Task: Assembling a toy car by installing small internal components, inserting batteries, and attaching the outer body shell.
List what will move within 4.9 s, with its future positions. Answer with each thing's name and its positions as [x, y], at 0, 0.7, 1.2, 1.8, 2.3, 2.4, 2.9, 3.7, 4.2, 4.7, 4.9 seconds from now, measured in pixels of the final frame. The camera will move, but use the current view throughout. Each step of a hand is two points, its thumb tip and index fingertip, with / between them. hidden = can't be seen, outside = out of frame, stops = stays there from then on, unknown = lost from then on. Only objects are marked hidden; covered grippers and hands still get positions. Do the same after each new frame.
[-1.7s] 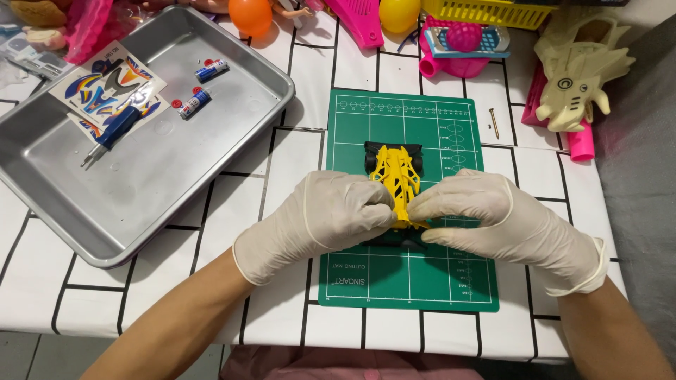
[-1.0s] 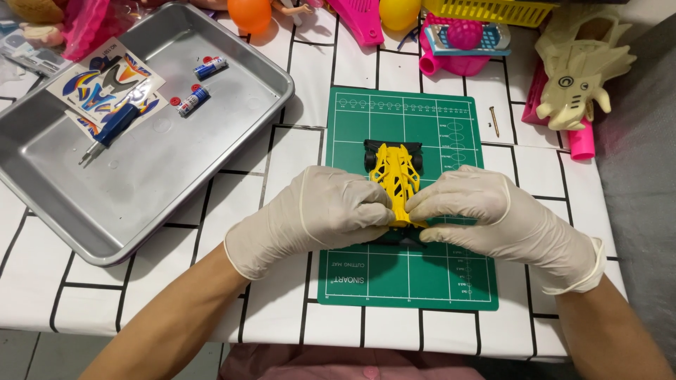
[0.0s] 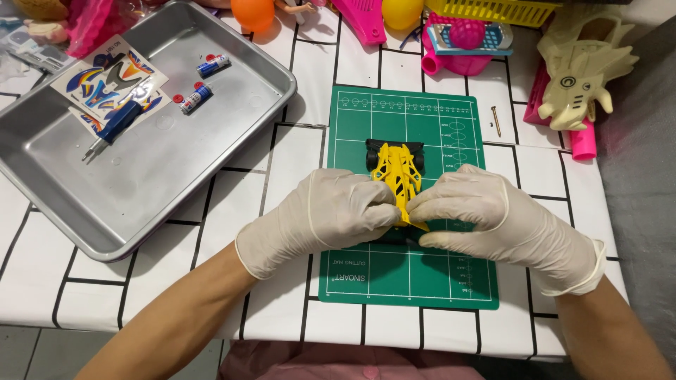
yellow and black toy car: [398, 186] [397, 185] [397, 184] [396, 184] [396, 182] [396, 182] [393, 187] [397, 187] [398, 189] [397, 186] [391, 174]
left hand: [395, 204]/[378, 215] [396, 208]/[373, 218] [396, 214]/[374, 219] [386, 209]/[370, 216] [384, 206]/[369, 215] [388, 206]/[372, 214] [391, 197]/[398, 177] [361, 167]/[383, 144] [360, 159]/[368, 133] [368, 160]/[368, 144] [364, 147]/[363, 129]
right hand: [418, 243]/[414, 222] [406, 226]/[414, 219] [404, 218]/[413, 221] [401, 212]/[415, 223] [402, 211]/[416, 219] [401, 212]/[414, 214] [427, 181]/[426, 166] [427, 175]/[423, 161] [427, 171]/[423, 144] [420, 167]/[420, 145] [416, 154]/[417, 135]

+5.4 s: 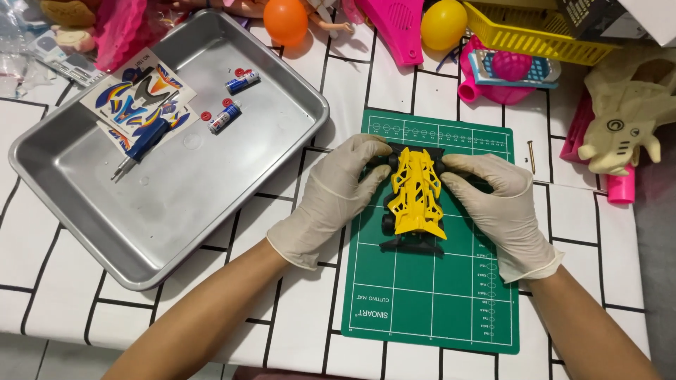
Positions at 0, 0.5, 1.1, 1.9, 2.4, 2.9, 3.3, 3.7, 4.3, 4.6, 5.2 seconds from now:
left hand: [388, 168]/[391, 150] [387, 168]/[391, 149] [386, 171]/[386, 163] [391, 170]/[385, 165] [387, 168]/[386, 161] [383, 169]/[385, 162] [388, 168]/[383, 162] [390, 170]/[396, 146] [392, 172]/[400, 146] [387, 168]/[403, 151] [386, 162]/[400, 147]
right hand: [439, 174]/[442, 159] [439, 173]/[443, 158] [437, 178]/[440, 161] [433, 179]/[437, 163] [443, 180]/[441, 163] [444, 181]/[443, 156] [446, 170]/[446, 161] [448, 175]/[449, 172] [448, 174]/[451, 161] [445, 171]/[445, 160] [445, 170]/[444, 154]

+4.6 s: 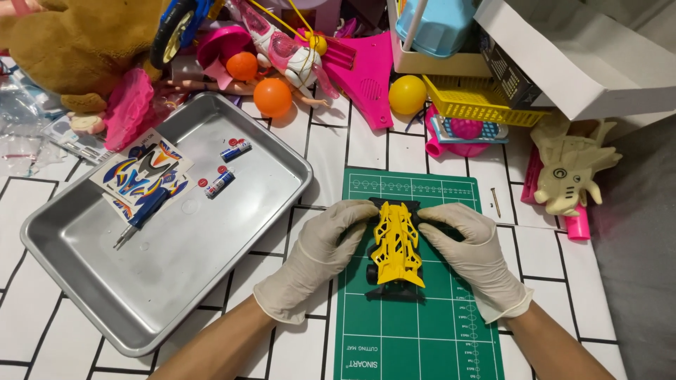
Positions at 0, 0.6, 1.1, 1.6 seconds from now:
left hand: [366, 224]/[379, 209] [364, 220]/[375, 206] [308, 210]/[313, 186] [155, 198]/[157, 166]

